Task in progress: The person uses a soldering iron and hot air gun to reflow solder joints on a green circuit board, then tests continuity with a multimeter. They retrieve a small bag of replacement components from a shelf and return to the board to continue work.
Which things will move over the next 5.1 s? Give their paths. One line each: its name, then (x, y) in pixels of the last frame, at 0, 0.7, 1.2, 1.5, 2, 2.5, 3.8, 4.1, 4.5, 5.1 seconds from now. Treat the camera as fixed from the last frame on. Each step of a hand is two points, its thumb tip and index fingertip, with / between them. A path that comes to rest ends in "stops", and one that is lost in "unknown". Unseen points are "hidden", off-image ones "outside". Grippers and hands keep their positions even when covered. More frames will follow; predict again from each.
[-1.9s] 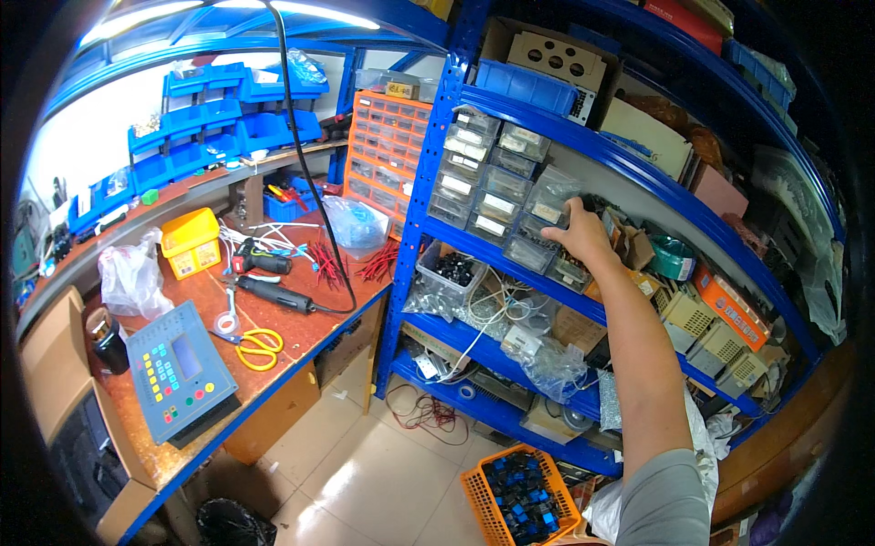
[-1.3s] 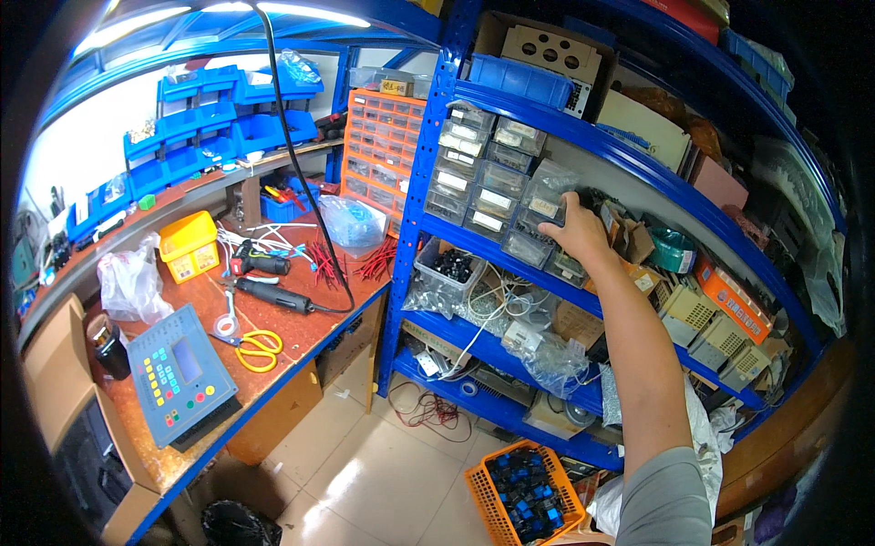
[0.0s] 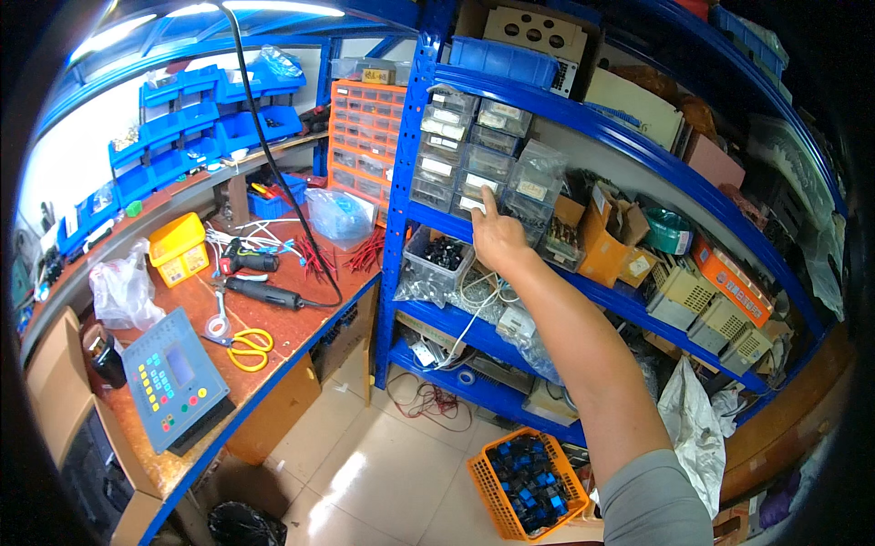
right hand: (485, 237)/(482, 210) (486, 244)/(492, 223) (484, 245)/(485, 217) (483, 246)/(488, 220) (479, 245)/(482, 227) (477, 246)/(478, 226) (484, 247)/(485, 228) (484, 247)/(492, 229) (491, 246)/(493, 231) (498, 247)/(498, 236)

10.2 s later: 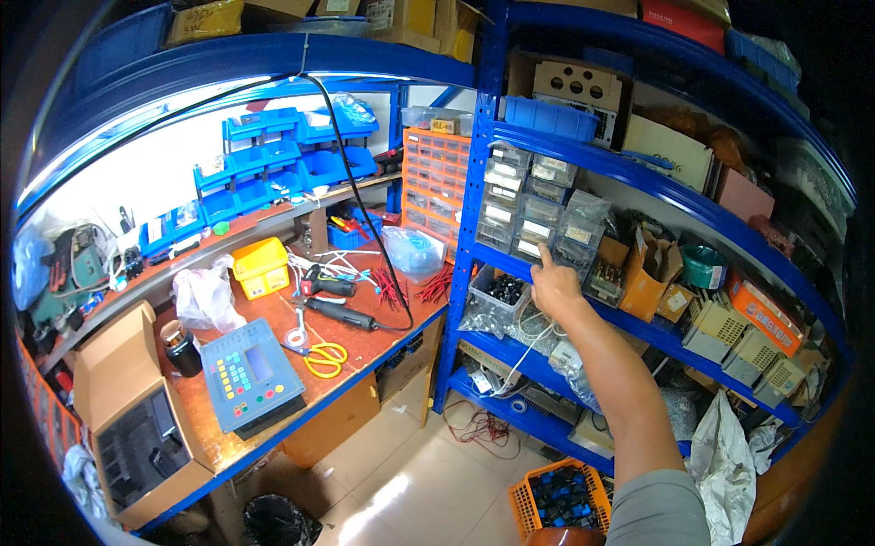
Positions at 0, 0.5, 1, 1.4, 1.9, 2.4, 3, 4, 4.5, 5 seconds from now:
small clear plastic parts drawer: (510, 156) (510, 156) (510, 156) (510, 156) (510, 156) (507, 157) (484, 159) hidden hidden hidden
right hand: (541, 284)/(540, 275) (537, 280)/(541, 266) (526, 163)/(529, 154) (531, 164)/(536, 157) (529, 155)/(528, 145) (515, 168)/(514, 145) (496, 184)/(490, 163) unknown

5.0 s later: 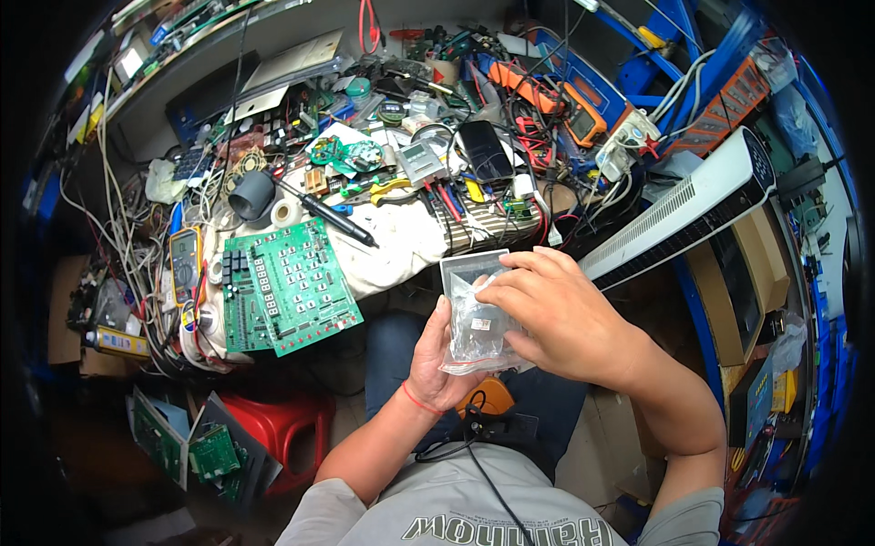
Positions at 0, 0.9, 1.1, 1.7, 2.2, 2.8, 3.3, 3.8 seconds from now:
small clear plastic parts drawer: (481, 308) (406, 330) (402, 331) (398, 331) (441, 322) (441, 318) (437, 316) (409, 343)
small clear zip bag with red seal: (481, 334) (410, 275) (385, 315) (389, 317) (433, 298) (431, 293) (425, 291) (396, 324)
left hand: (441, 294)/(493, 282) (356, 317)/(416, 300) (352, 319)/(405, 302) (358, 325)/(400, 306) (404, 314)/(450, 299) (400, 307)/(446, 291) (398, 308)/(442, 292) (368, 336)/(415, 323)
right hand: (518, 324)/(489, 296) (415, 294)/(405, 285) (411, 305)/(393, 289) (428, 363)/(429, 359) (460, 345)/(461, 336) (462, 348)/(457, 338) (453, 344)/(444, 334) (398, 230)/(402, 233)

